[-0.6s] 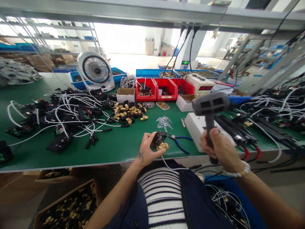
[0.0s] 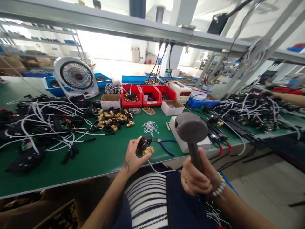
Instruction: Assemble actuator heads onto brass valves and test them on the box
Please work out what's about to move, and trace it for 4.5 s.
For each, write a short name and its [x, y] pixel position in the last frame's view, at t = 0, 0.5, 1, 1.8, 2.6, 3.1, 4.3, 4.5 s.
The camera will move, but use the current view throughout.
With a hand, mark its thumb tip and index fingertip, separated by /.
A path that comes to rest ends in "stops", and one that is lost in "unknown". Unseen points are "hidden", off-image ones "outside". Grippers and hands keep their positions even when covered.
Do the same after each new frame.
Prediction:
gray rubber mallet: [193, 142] [218, 157] [186, 128] [180, 124] [180, 124] [155, 150] [161, 141] [162, 139]
brass valve with black actuator head: [145, 146] [146, 146] [146, 147] [147, 147] [147, 148] [145, 153] [147, 148] [146, 148]
right hand: [198, 146]/[205, 178] [220, 154]/[220, 195] [186, 145]/[178, 142] [181, 138]/[183, 151] [180, 139]/[185, 153] [168, 149]/[183, 164] unknown

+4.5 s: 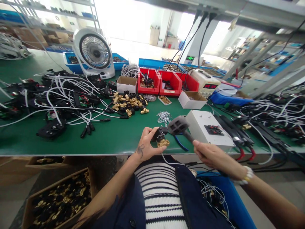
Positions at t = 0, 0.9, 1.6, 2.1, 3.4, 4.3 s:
gray rubber mallet: [183, 131] [175, 136] [178, 134] [186, 120] [184, 116] [201, 124]
right hand: [192, 139]/[204, 156] [194, 135]/[206, 152] [191, 139]/[204, 154] [176, 141]/[173, 138] [184, 133]/[180, 133] [201, 136]/[203, 148]

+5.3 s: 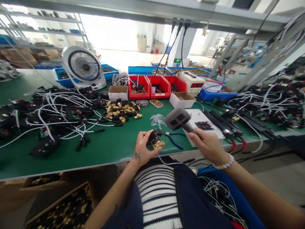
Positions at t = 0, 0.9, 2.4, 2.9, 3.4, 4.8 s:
gray rubber mallet: [183, 125] [167, 135] [147, 127] [172, 131] [171, 134] [178, 130]
right hand: [185, 136]/[192, 143] [177, 140]/[188, 144] [150, 145]/[153, 134] [177, 148]/[174, 141] [178, 146]/[182, 154] [182, 140]/[193, 147]

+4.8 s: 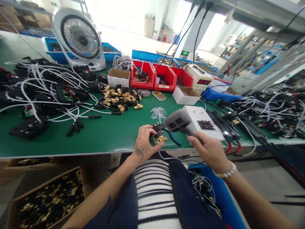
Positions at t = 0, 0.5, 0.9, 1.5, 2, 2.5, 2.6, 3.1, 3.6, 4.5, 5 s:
gray rubber mallet: [183, 127] [194, 125] [184, 127] [194, 122] [172, 133] [186, 125] [191, 124] [159, 132] [156, 128] [196, 125] [181, 129]
right hand: [187, 137]/[195, 146] [191, 136]/[195, 146] [186, 136]/[192, 145] [189, 133]/[194, 142] [180, 139]/[188, 147] [183, 135]/[190, 143] [184, 134]/[189, 143] [161, 143]/[156, 134] [160, 143]/[152, 130] [196, 129]/[192, 141] [187, 133]/[190, 146]

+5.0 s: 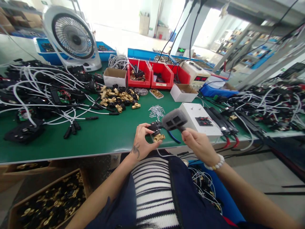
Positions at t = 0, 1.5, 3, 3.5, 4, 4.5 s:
gray rubber mallet: [180, 127] [169, 131] [180, 122] [169, 131] [177, 123] [169, 131]
right hand: [185, 130]/[188, 143] [173, 134]/[184, 142] [180, 126]/[187, 138] [175, 129]/[183, 141] [179, 127]/[185, 140] [173, 131]/[182, 142]

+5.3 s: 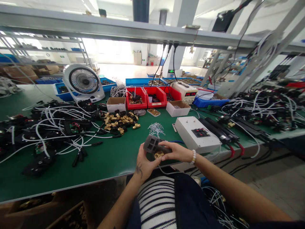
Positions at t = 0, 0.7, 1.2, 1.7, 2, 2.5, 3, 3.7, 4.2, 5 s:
gray rubber mallet: [157, 148] [188, 144] [226, 162] [206, 156] [197, 146] [191, 150] [175, 141] [169, 146] [161, 147] [185, 136]
brass valve with black actuator head: [156, 153] [157, 147] [157, 149] [156, 151] [163, 154] [165, 153] [158, 150] [158, 149] [158, 153] [155, 148]
left hand: [161, 156]/[152, 143] [158, 154]/[152, 150] [159, 155]/[152, 150] [161, 158]/[152, 153] [172, 167]/[155, 152] [173, 165]/[161, 154] [162, 157]/[154, 151] [161, 157]/[154, 151] [162, 156]/[154, 149] [159, 154]/[151, 151]
right hand: [160, 160]/[154, 147] [194, 146]/[173, 152] [240, 159]/[216, 183] [214, 155]/[193, 168] [199, 146]/[185, 158] [193, 150]/[181, 161] [177, 141]/[179, 153] [169, 147]/[179, 158] [160, 159]/[159, 153] [177, 142]/[172, 139]

